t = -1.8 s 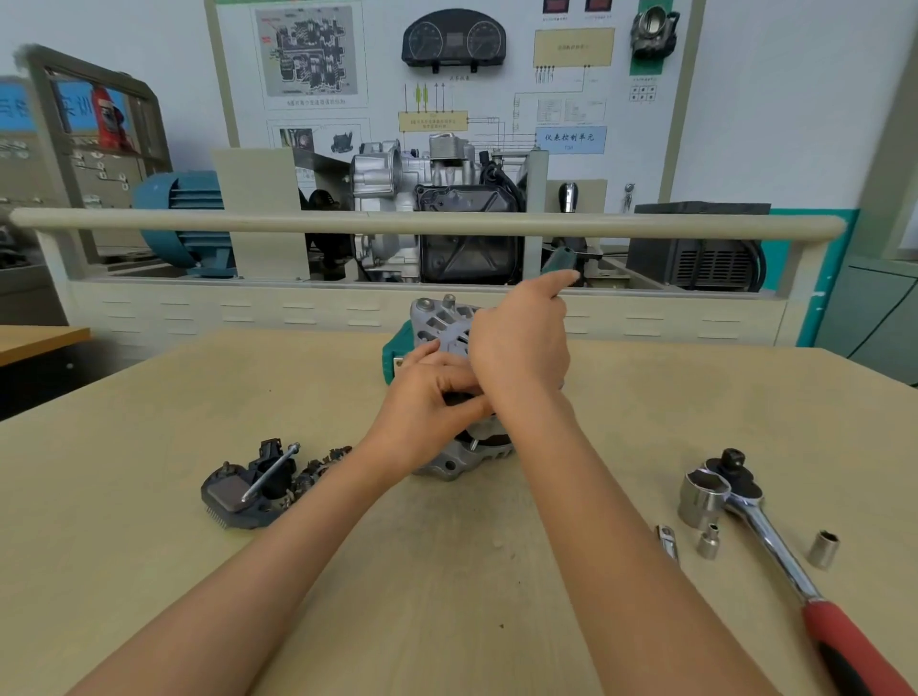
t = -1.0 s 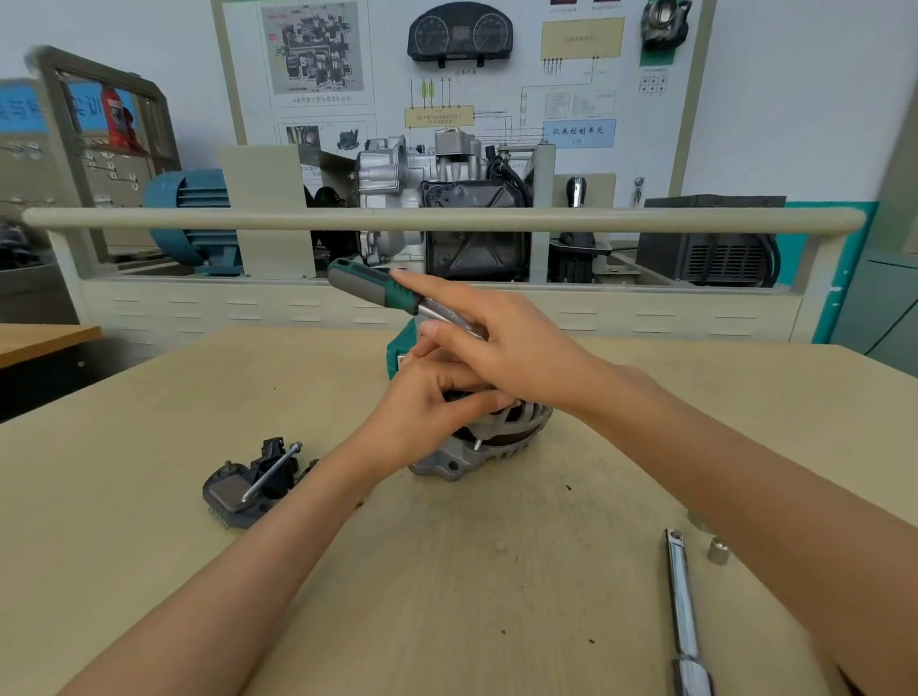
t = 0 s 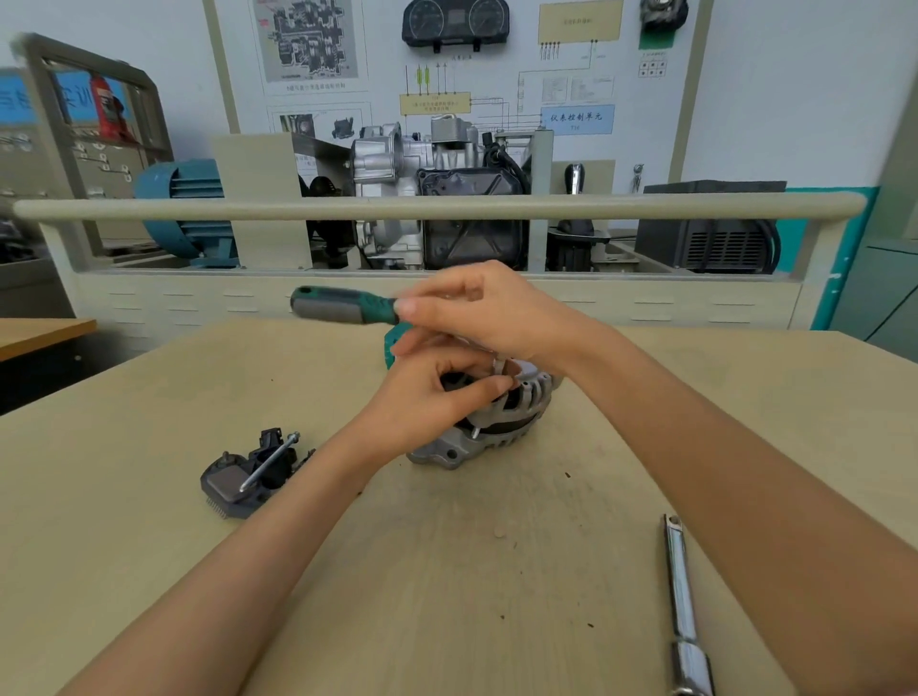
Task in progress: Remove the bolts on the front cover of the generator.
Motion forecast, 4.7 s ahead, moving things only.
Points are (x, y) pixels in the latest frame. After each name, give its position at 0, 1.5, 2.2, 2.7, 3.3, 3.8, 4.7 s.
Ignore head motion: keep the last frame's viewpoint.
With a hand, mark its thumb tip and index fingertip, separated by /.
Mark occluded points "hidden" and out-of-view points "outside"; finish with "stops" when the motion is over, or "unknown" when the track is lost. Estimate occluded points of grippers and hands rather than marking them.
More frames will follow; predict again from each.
green-handled ratchet wrench: (393, 311) (549, 275) (446, 270) (431, 282) (432, 283) (521, 269) (467, 265)
left hand: (507, 374)/(517, 375) (500, 382)/(516, 368) (504, 386)/(516, 355) (506, 386)/(520, 347) (509, 388)/(518, 353) (505, 388)/(511, 372) (500, 392)/(498, 388)
right hand: (396, 309)/(384, 310) (525, 271)/(502, 292) (453, 270)/(431, 296) (435, 293)/(411, 304) (438, 299)/(410, 304) (512, 273)/(486, 286) (460, 291)/(468, 249)

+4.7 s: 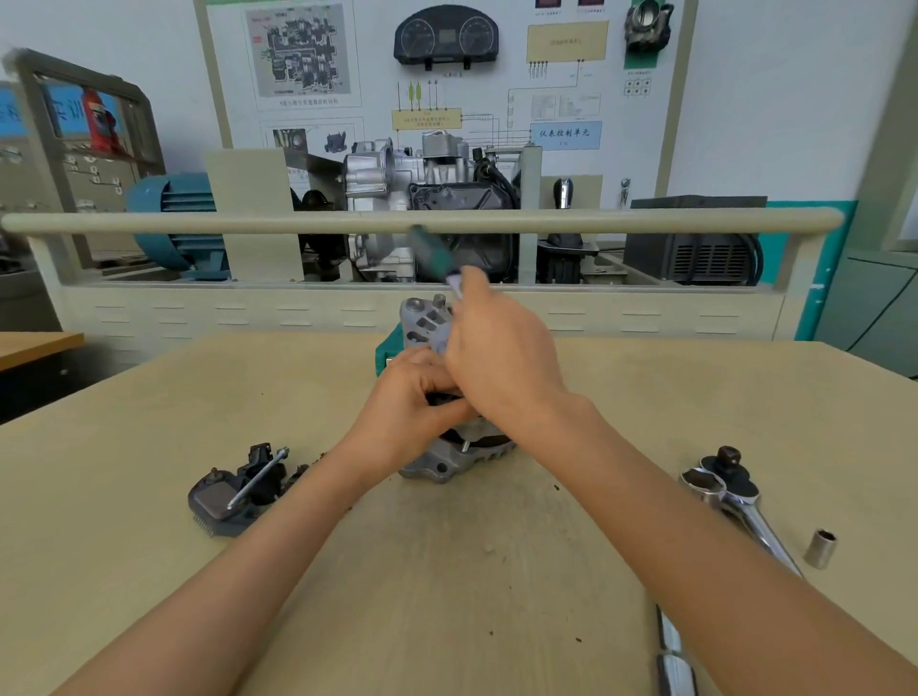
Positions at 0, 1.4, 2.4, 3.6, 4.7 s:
green-handled ratchet wrench: (455, 281) (544, 301) (491, 283) (529, 292) (522, 293)
left hand: (489, 406)/(486, 402) (478, 401)/(497, 402) (495, 402)/(505, 374) (495, 399)/(488, 396) (508, 399)/(492, 393)
right hand: (448, 308)/(456, 266) (522, 305)/(528, 287) (486, 304)/(487, 273) (512, 308)/(521, 290) (520, 308)/(504, 309)

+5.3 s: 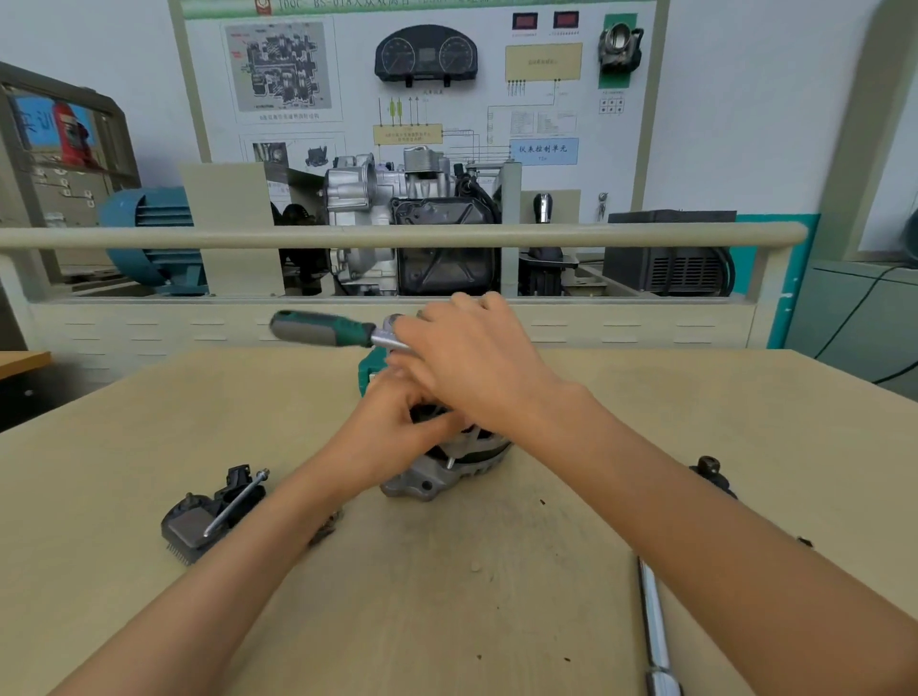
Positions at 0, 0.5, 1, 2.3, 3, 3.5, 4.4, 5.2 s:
green-handled ratchet wrench: (379, 337) (461, 288) (423, 303) (389, 328) (496, 310) (414, 312) (389, 323) (526, 320)
left hand: (475, 413)/(481, 421) (466, 418)/(469, 432) (477, 413)/(475, 423) (479, 414)/(490, 407) (481, 419)/(491, 413) (474, 420)/(483, 421) (479, 414)/(487, 407) (476, 416)/(484, 395)
right hand: (382, 337)/(395, 327) (438, 323)/(459, 268) (405, 320)/(412, 267) (429, 375)/(370, 315) (471, 322)/(500, 278) (437, 336)/(446, 282) (423, 336)/(391, 318) (499, 333)/(484, 328)

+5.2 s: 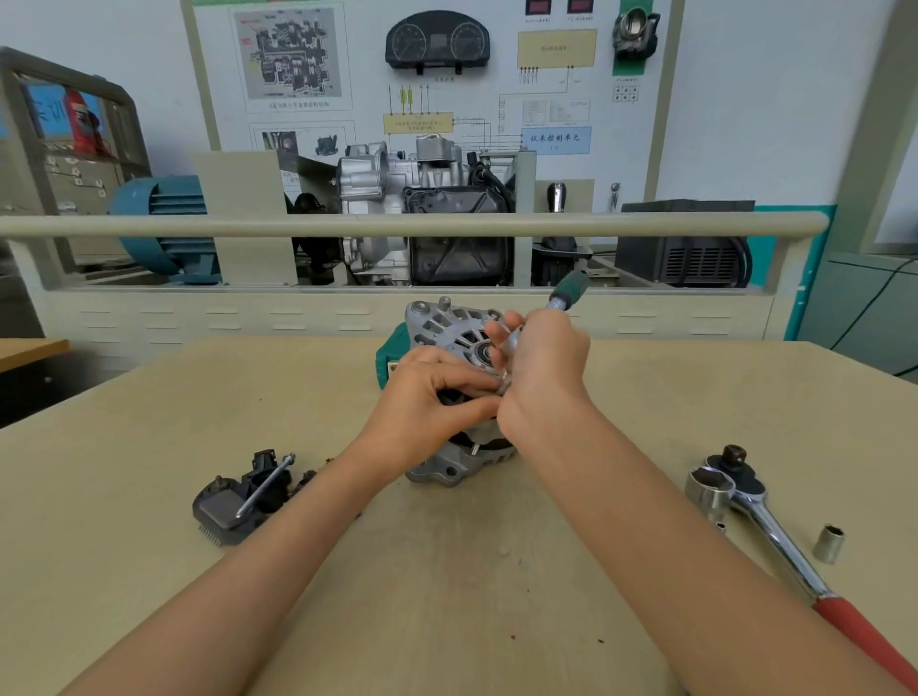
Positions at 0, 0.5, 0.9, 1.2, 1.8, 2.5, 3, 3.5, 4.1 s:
green-handled ratchet wrench: (555, 306) (429, 305) (577, 316) (464, 285) (571, 303) (584, 317) (494, 285) (461, 287) (532, 288)
right hand: (527, 319)/(514, 314) (436, 306)/(414, 329) (536, 313)/(528, 309) (451, 299)/(419, 305) (558, 297)/(529, 300) (566, 304)/(537, 309) (500, 283)/(473, 295) (473, 283)/(445, 301) (524, 283)/(495, 297)

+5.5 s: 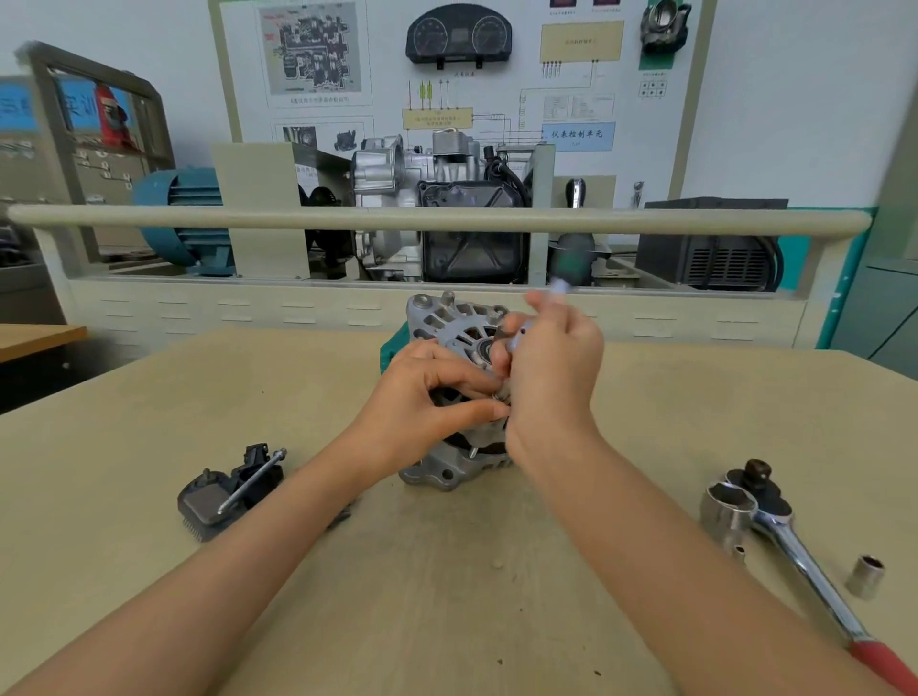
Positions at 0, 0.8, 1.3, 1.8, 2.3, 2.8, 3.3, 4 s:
green-handled ratchet wrench: (558, 288) (420, 292) (537, 279) (457, 277) (582, 303) (545, 286) (416, 275) (502, 278)
left hand: (511, 409)/(515, 388) (523, 404)/(530, 380) (508, 405)/(516, 390) (514, 405)/(526, 381) (510, 405)/(516, 396) (507, 408)/(505, 404) (492, 403)/(497, 387) (495, 386)/(521, 371)
right hand: (543, 286)/(513, 294) (421, 282)/(406, 334) (530, 276)/(498, 296) (463, 279)/(433, 308) (557, 298)/(533, 303) (513, 291)/(501, 283) (413, 272)/(409, 322) (488, 262)/(469, 302)

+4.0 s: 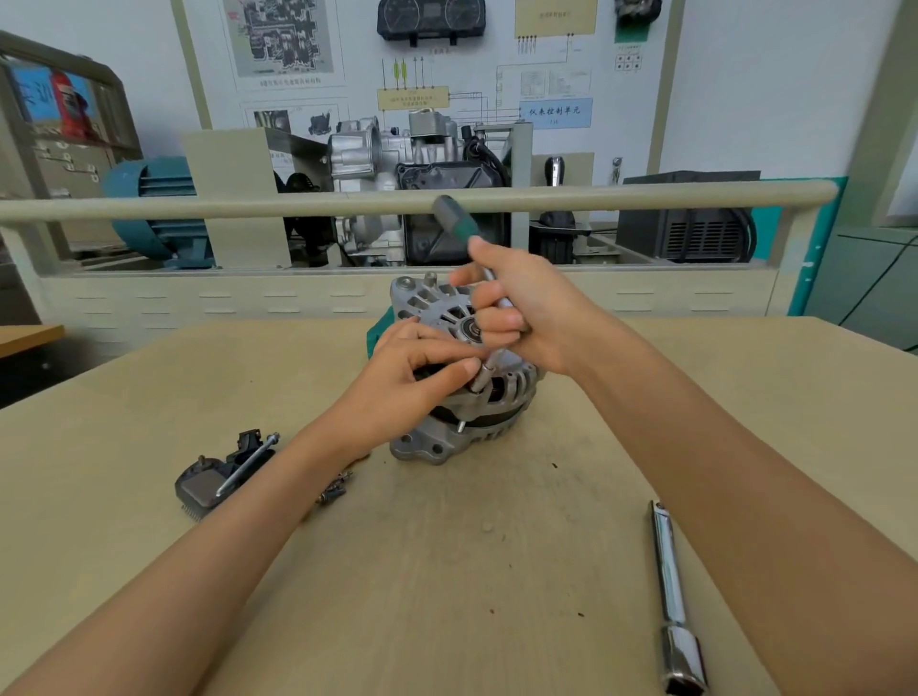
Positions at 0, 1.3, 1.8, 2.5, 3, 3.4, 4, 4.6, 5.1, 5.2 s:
green-handled ratchet wrench: (480, 255) (407, 274) (480, 258) (543, 281) (344, 355) (416, 265) (406, 270) (397, 275) (405, 269) (473, 249)
left hand: (479, 360)/(502, 345) (490, 377)/(506, 365) (488, 375)/(498, 363) (488, 373)/(486, 371) (460, 374)/(465, 371) (494, 369)/(501, 363) (498, 376)/(501, 341) (486, 372)/(493, 366) (492, 377)/(495, 379) (498, 380)/(506, 357)
right hand: (467, 240)/(449, 281) (403, 272)/(377, 303) (459, 274)/(440, 272) (523, 283)/(520, 270) (379, 317)/(377, 326) (467, 268)/(460, 287) (513, 268)/(555, 247) (398, 282)/(403, 271) (390, 273)/(422, 294) (466, 249)/(466, 276)

